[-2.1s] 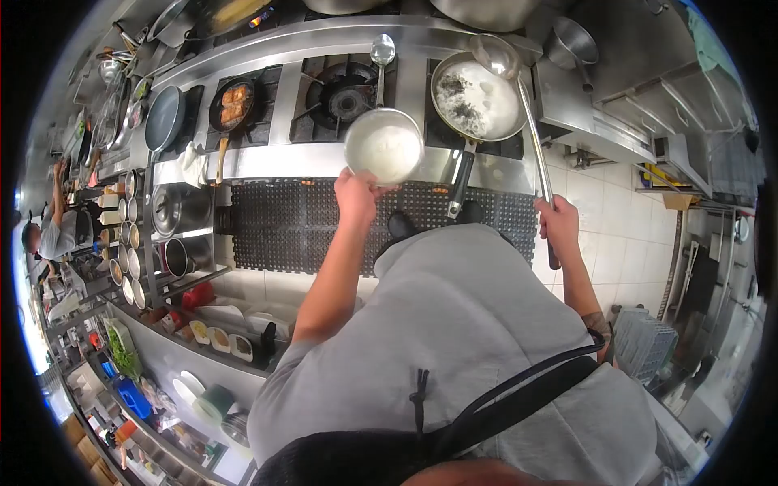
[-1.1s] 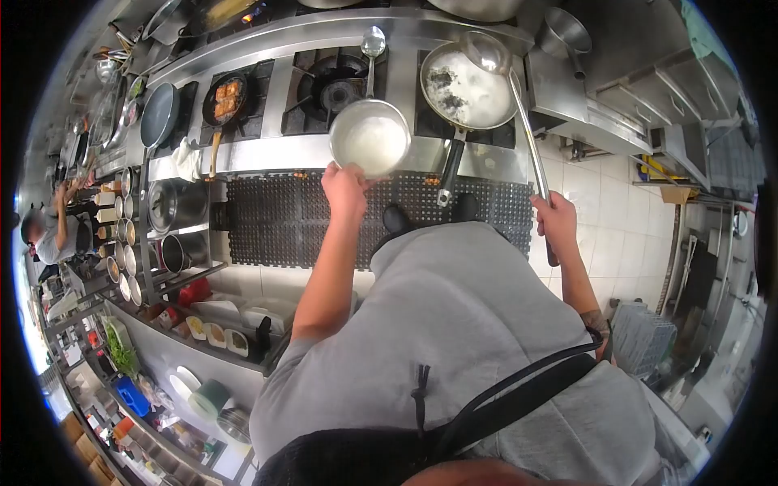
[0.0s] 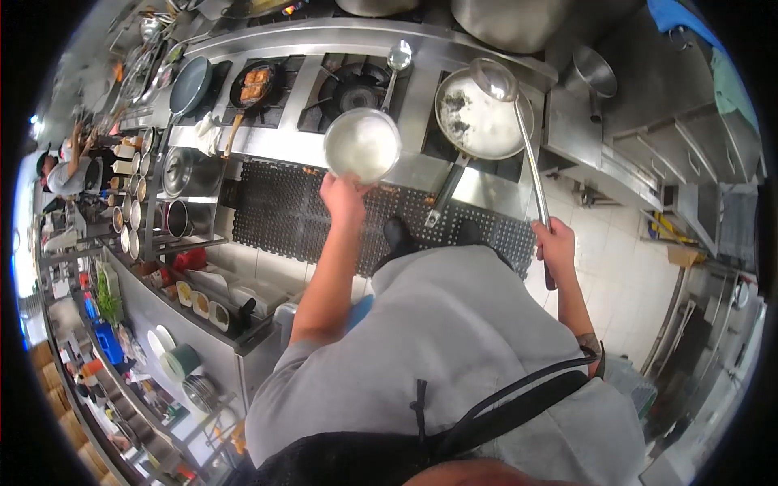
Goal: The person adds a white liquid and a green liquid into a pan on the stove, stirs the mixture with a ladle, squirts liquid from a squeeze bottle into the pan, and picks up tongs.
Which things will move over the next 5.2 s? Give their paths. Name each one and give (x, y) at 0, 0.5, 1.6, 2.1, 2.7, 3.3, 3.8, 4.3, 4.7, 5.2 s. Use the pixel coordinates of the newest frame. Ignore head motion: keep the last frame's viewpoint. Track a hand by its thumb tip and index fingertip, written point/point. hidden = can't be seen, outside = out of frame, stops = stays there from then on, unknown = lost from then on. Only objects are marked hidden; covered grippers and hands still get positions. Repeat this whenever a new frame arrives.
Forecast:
small steel pot of white liquid: (362, 146) (378, 159) (394, 153) (375, 137) (378, 126) (377, 125) (365, 122) (374, 128) (370, 127) (374, 122)
long steel ladle with wooden handle: (531, 158) (559, 146) (555, 153) (541, 153) (535, 155) (526, 157) (527, 158) (532, 164) (509, 174) (550, 153)
left hand: (356, 176)/(350, 164) (378, 185)/(374, 181) (385, 181)/(377, 178) (369, 165)/(364, 159) (367, 155)/(363, 149) (362, 153)/(358, 143) (358, 149)/(354, 140) (360, 153)/(357, 145) (355, 150)/(351, 142) (361, 149)/(358, 141)
right hand: (535, 222)/(538, 232) (571, 199)/(574, 208) (567, 205)/(570, 213) (554, 210)/(556, 217) (543, 212)/(545, 220) (536, 218)/(537, 222) (538, 220)/(539, 222) (534, 215)/(542, 195) (518, 215)/(512, 207) (541, 210)/(553, 187)

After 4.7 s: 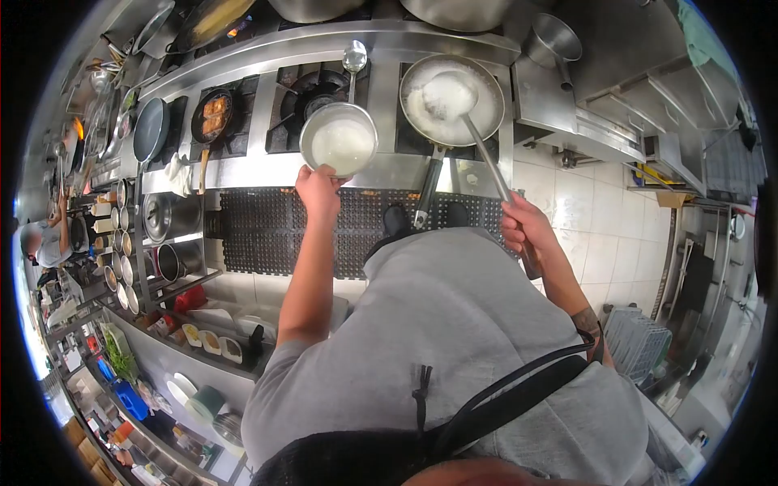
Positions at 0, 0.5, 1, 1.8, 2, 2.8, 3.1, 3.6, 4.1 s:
small steel pot of white liquid: (339, 140) (342, 134) (360, 126) (408, 59) (420, 49) (436, 41) (440, 42) (447, 38) (446, 36)
long steel ladle with wooden handle: (490, 163) (528, 135) (523, 134) (542, 137) (545, 127) (517, 154) (524, 139) (534, 124) (513, 139)
left hand: (329, 167)/(324, 159) (335, 165)/(330, 157) (351, 152)/(345, 146) (386, 79)/(382, 86) (398, 69)/(395, 76) (410, 57)/(401, 61) (413, 57)/(404, 61) (422, 50)/(411, 55) (422, 47)/(411, 51)
right hand: (506, 203)/(499, 195) (529, 195)/(537, 168) (543, 191)/(547, 163) (564, 173)/(548, 152) (566, 170)/(553, 144) (534, 189)/(522, 173) (543, 188)/(532, 164) (549, 180)/(547, 150) (533, 188)/(532, 161)

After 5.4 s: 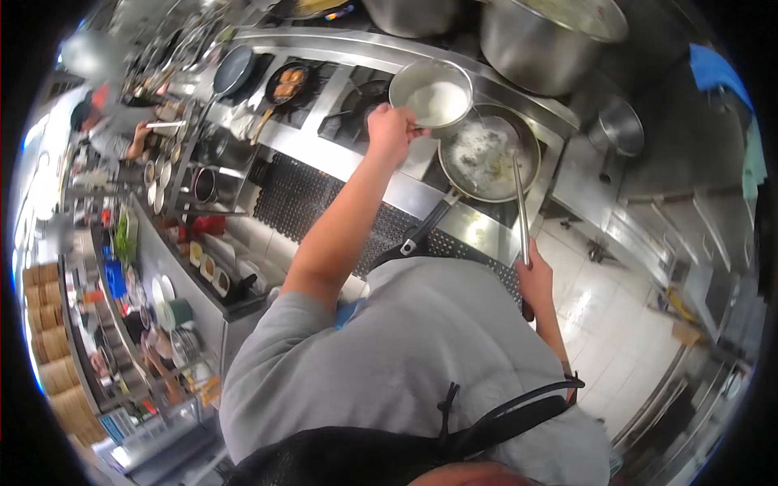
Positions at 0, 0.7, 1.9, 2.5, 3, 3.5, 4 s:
small steel pot of white liquid: (430, 96) (216, 150) (185, 146) (187, 144) (184, 143) (213, 146) (315, 140)
long steel ladle with wooden handle: (521, 211) (478, 195) (457, 187) (458, 188) (458, 190) (474, 197) (476, 223)
left hand: (408, 111)/(402, 113) (213, 161)/(211, 161) (183, 152)/(183, 155) (183, 152)/(182, 155) (181, 151)/(182, 155) (206, 159)/(208, 160) (293, 157)/(291, 155)
right hand: (520, 263)/(531, 236) (464, 249)/(482, 226) (442, 235)/(462, 213) (442, 236)/(461, 214) (445, 237)/(462, 214) (463, 251)/(485, 225) (470, 264)/(480, 245)

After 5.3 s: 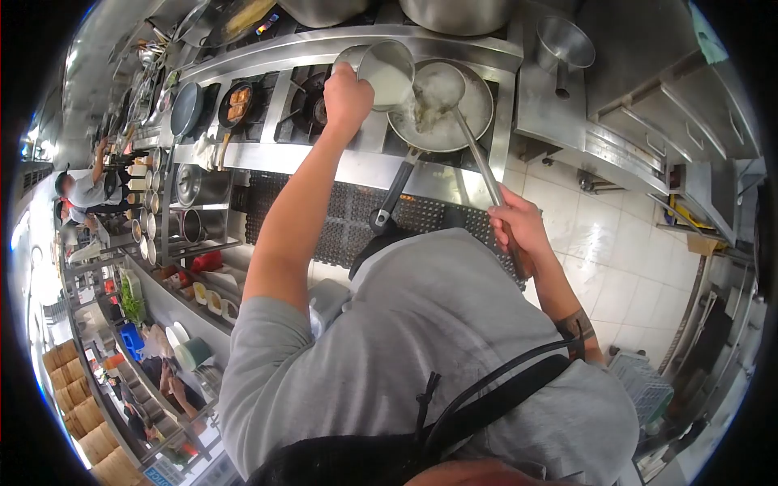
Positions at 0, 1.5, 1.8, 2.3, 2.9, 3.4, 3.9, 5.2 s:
small steel pot of white liquid: (381, 75) (394, 64) (396, 64) (378, 75) (369, 90) (365, 91) (358, 95) (354, 101)
long steel ladle with wooden handle: (479, 157) (497, 162) (469, 160) (488, 167) (482, 152) (470, 167) (480, 170) (499, 164)
left hand: (358, 82)/(352, 81) (373, 68)/(365, 69) (374, 68)/(366, 69) (362, 88)/(358, 89) (351, 108)/(341, 109) (348, 110)/(339, 112) (342, 113)/(331, 117) (336, 120)/(324, 124)
right hand: (492, 212)/(489, 184) (505, 209)/(505, 182) (488, 215)/(489, 186) (499, 216)/(500, 185) (498, 208)/(500, 176) (485, 214)/(491, 184) (497, 217)/(498, 188) (515, 215)/(514, 191)

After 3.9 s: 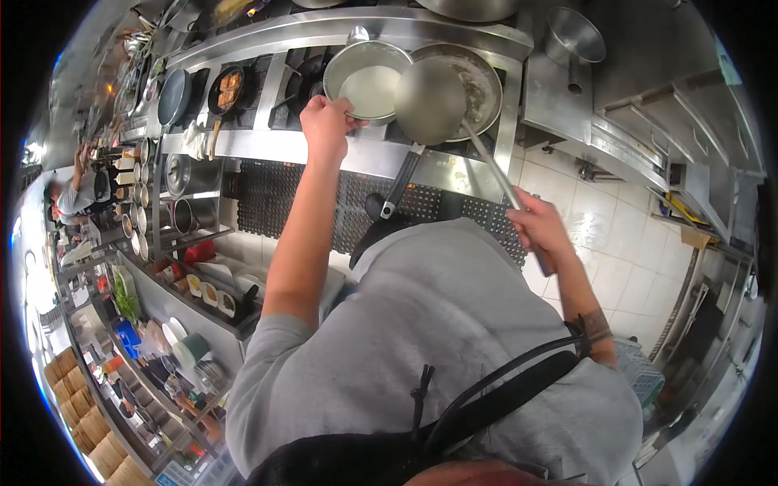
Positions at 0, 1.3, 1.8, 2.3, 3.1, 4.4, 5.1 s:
small steel pot of white liquid: (367, 83) (363, 89) (359, 91) (343, 94) (214, 189) hidden hidden
long steel ladle with wooden handle: (492, 164) (510, 161) (483, 168) (510, 141) (371, 189) hidden hidden
left hand: (349, 102)/(337, 106) (343, 109)/(329, 114) (337, 115)/(322, 120) (322, 118)/(312, 121) (210, 209)/(205, 214) (166, 288)/(170, 285) (189, 353)/(191, 354)
right hand: (509, 213)/(509, 183) (526, 211)/(525, 186) (505, 208)/(497, 184) (523, 208)/(530, 171) (447, 201)/(455, 179) (154, 106)/(159, 105) (138, 131)/(145, 126)

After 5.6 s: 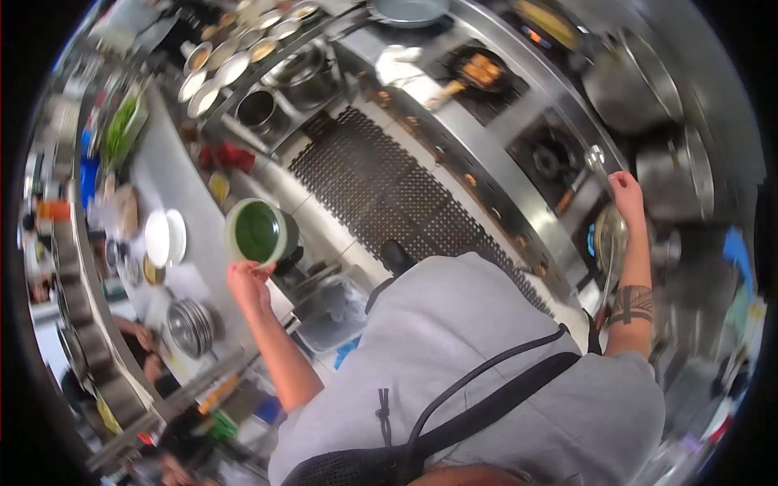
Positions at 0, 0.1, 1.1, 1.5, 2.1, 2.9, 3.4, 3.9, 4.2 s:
long steel ladle with wooden handle: (611, 273) (611, 273) (642, 304) (651, 315) (651, 317) (644, 313) (639, 305) (638, 312) (630, 304)
plastic tub of green liquid: (263, 233) (283, 225) (603, 229) (609, 226) (611, 224) (617, 224) (622, 220) (596, 246) (582, 250)
left hand: (249, 262)/(245, 261) (268, 254)/(263, 251) (610, 233)/(606, 225) (623, 223)/(616, 213) (629, 221)/(621, 208) (633, 220)/(625, 207) (626, 223)/(625, 222) (601, 258)/(598, 254) (587, 265)/(585, 262)
right hand: (611, 177)/(612, 178) (623, 206)/(626, 206) (627, 342)/(629, 337) (639, 347)/(638, 349) (642, 346)/(640, 348) (632, 339)/(630, 340) (629, 334)/(624, 330) (628, 342)/(626, 334) (620, 339)/(618, 326)

